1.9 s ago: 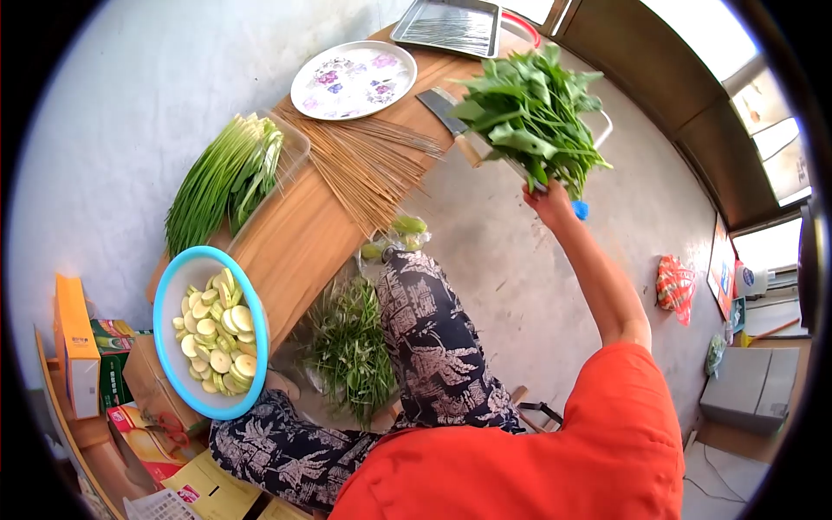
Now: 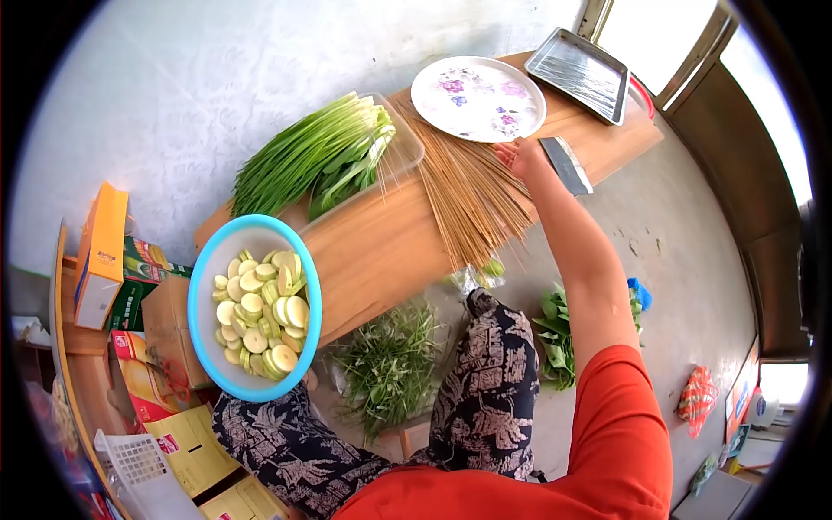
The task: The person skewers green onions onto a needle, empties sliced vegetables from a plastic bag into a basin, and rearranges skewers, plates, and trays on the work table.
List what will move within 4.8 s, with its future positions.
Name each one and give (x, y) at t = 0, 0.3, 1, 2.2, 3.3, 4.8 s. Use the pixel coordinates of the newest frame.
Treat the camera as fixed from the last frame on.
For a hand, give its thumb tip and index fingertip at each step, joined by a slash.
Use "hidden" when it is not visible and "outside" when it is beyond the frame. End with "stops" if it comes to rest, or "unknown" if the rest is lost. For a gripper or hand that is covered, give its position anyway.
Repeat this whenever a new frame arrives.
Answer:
white floral plate: (478, 99) (477, 98) (477, 96) (225, 303) (238, 306) (246, 319)
bunch of bamboo skewers: (465, 182) (465, 182) (465, 182) (465, 182) (452, 186) (457, 157)
right hand: (516, 139)/(506, 141) (507, 134)/(501, 137) (510, 125)/(506, 125) (408, 234)/(408, 228) (432, 192)/(472, 160) (477, 183)/(486, 176)

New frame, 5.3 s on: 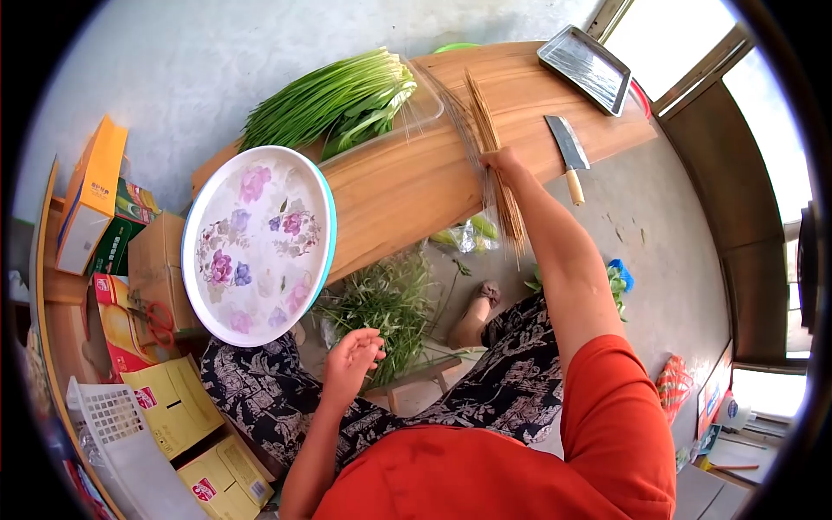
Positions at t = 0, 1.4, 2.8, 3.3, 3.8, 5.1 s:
bunch of bamboo skewers: (497, 162) (439, 72) (403, 105) (407, 120) (418, 134) (433, 189)
left hand: (373, 345)/(376, 333) (454, 98)/(415, 67) (434, 133)/(423, 122) (438, 146)/(427, 139) (447, 142)/(428, 127) (427, 280)/(387, 229)
right hand: (483, 160)/(489, 162) (420, 118)/(422, 103) (391, 176)/(397, 130) (398, 170)/(404, 137) (404, 163)/(414, 132) (410, 195)/(410, 194)

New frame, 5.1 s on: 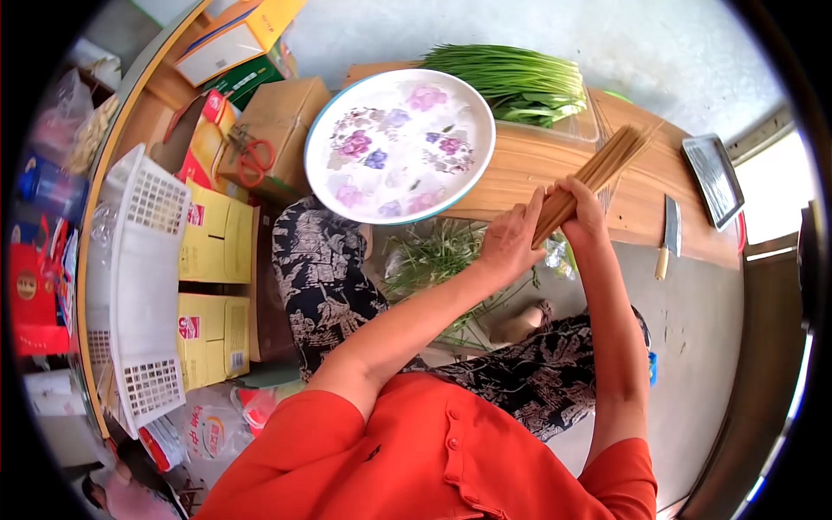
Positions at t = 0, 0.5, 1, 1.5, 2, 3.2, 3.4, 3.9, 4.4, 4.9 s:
white floral plate: (400, 146) (400, 146) (400, 146) (403, 146) (434, 171) (446, 176) stops
blue basin of sliced zucchini: (398, 151) (398, 151) (398, 151) (399, 150) (427, 170) (436, 174) stops
bunch of bamboo skewers: (585, 185) (503, 137) (284, 140) (279, 161) (300, 143) (348, 117) (348, 117) (348, 117) hidden hidden
bunch of thin metal skewers: (607, 188) (607, 188) (607, 188) (607, 188) (607, 188) (607, 188) (608, 175) (616, 174) stops
left hand: (541, 252)/(538, 192) (478, 243)/(458, 190) (322, 217)/(312, 199) (298, 219)/(292, 204) (307, 202)/(303, 191) (334, 170)/(328, 172) (333, 170)/(330, 175) (315, 164)/(304, 155) (337, 179)/(328, 157) (372, 211)/(375, 192)
right hand: (564, 180)/(563, 179) (479, 170)/(475, 155) (505, 155)/(498, 167) (484, 164)/(479, 167) (522, 191)/(507, 186) (600, 185)/(618, 188) (606, 189)/(617, 189) (617, 199)/(619, 199) (622, 196)/(624, 197) (620, 206)/(621, 206)

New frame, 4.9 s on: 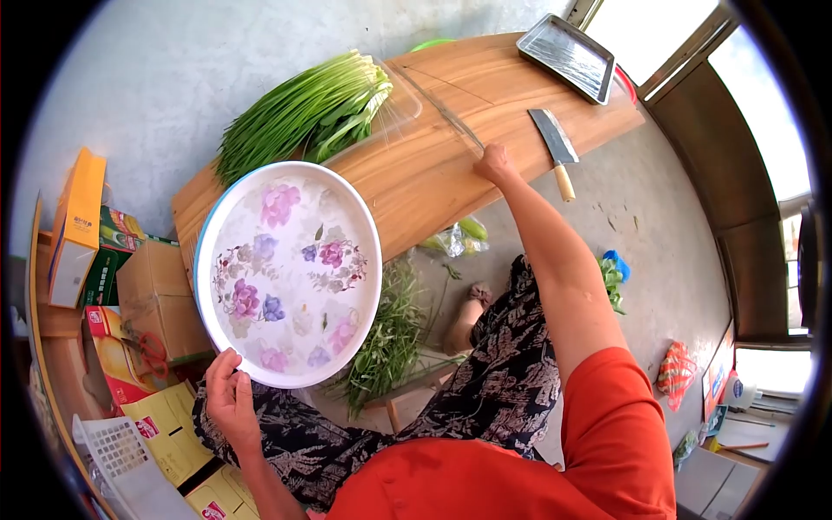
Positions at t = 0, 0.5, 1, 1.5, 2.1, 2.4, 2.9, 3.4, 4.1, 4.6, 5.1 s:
bunch of thin metal skewers: (465, 133) (489, 146) (544, 84) (497, 103) (467, 161) (415, 180) (253, 254) (270, 240) (254, 280) (250, 309) (316, 266)
stray thin metal skewer: hidden (436, 100) (436, 100) (436, 100) (436, 100) (436, 100) (436, 100) (426, 88) (445, 105) (468, 134) (386, 260)
left hand: (241, 375)/(231, 355) (275, 392)/(267, 372) (307, 412)/(300, 392) (326, 418)/(318, 396) (440, 282)/(424, 253) (417, 306)/(423, 328) (303, 340)/(325, 356) (322, 329)/(341, 342) (313, 367)/(332, 376) (313, 391)/(333, 400) (361, 342)/(383, 336)
right hand: (483, 161)/(486, 158) (497, 169)/(506, 180) (529, 71)/(534, 114) (483, 94)/(486, 126) (425, 175)/(393, 230) (397, 251)/(377, 271) (468, 105)/(488, 94) (446, 110)/(453, 106) (477, 133)/(474, 130) (480, 158)/(482, 158) (434, 305)/(439, 309)

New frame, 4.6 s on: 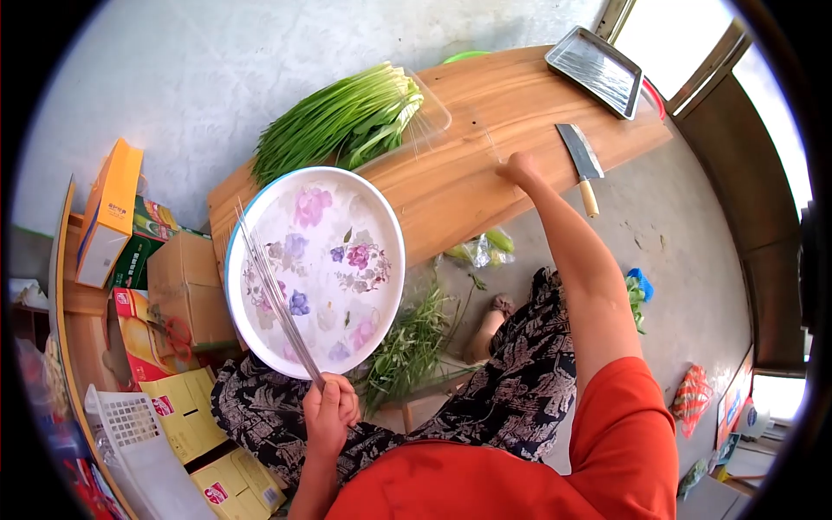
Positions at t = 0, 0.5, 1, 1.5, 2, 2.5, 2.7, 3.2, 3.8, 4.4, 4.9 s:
bunch of thin metal skewers: (278, 299) (355, 232) (316, 274) (202, 278) (238, 255) (236, 260) stops
stray thin metal skewer: (494, 147) (402, 270) hidden hidden hidden hidden hidden hidden hidden hidden hidden
left hand: (329, 380)/(347, 391) (379, 338)/(400, 335) (344, 378)/(359, 360) (224, 359)/(237, 356) (231, 303)/(234, 302) (236, 309)/(234, 306) (229, 326)/(227, 321) (224, 355)/(242, 345) (242, 361)/(256, 356) (228, 341)/(237, 332) (217, 324)/(220, 315)
right hand: (507, 171)/(508, 171) (451, 308)/(455, 313) (352, 389)/(351, 378) (327, 383)/(323, 375) (409, 355)/(408, 354) (412, 364)/(411, 365) (418, 363)/(417, 365) (432, 353)/(434, 357) (504, 252)/(503, 255) (492, 221)/(487, 239) (427, 172)/(422, 177)

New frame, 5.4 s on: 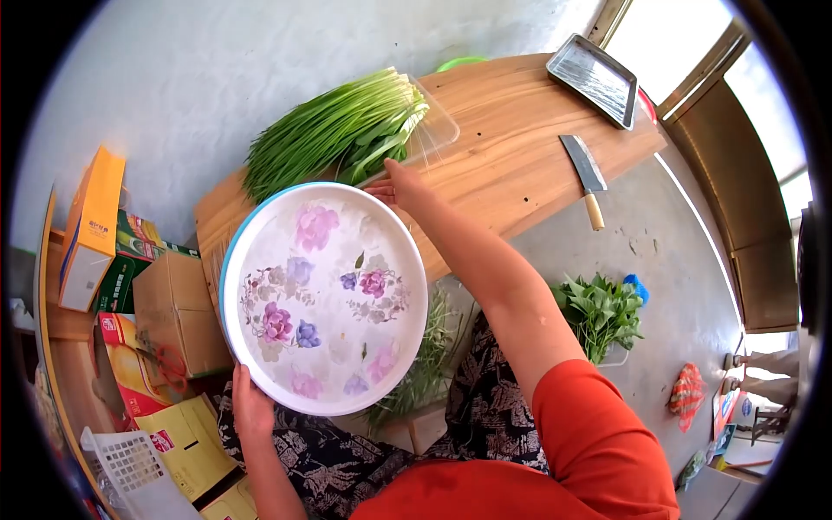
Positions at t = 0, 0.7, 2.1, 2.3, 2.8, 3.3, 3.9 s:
white floral plate: (325, 299) (326, 297) (363, 221) stops
blue basin of sliced zucchini: (317, 294) (320, 289) (393, 253) stops
clear tray of green onions: (351, 130) (455, 108) (473, 119) stops
left hand: (242, 366)/(247, 351) (252, 364)/(250, 349) (289, 306)/(292, 304) (346, 371)/(340, 357) (425, 438)/(427, 426) (462, 437)/(459, 439) (472, 428)/(465, 429)
right hand: (387, 160)/(381, 172) (497, 135)/(487, 137) (628, 333)/(619, 332) (606, 390)/(601, 392) (538, 483)/(547, 488) (532, 503)/(536, 497) (536, 507)/(530, 496)

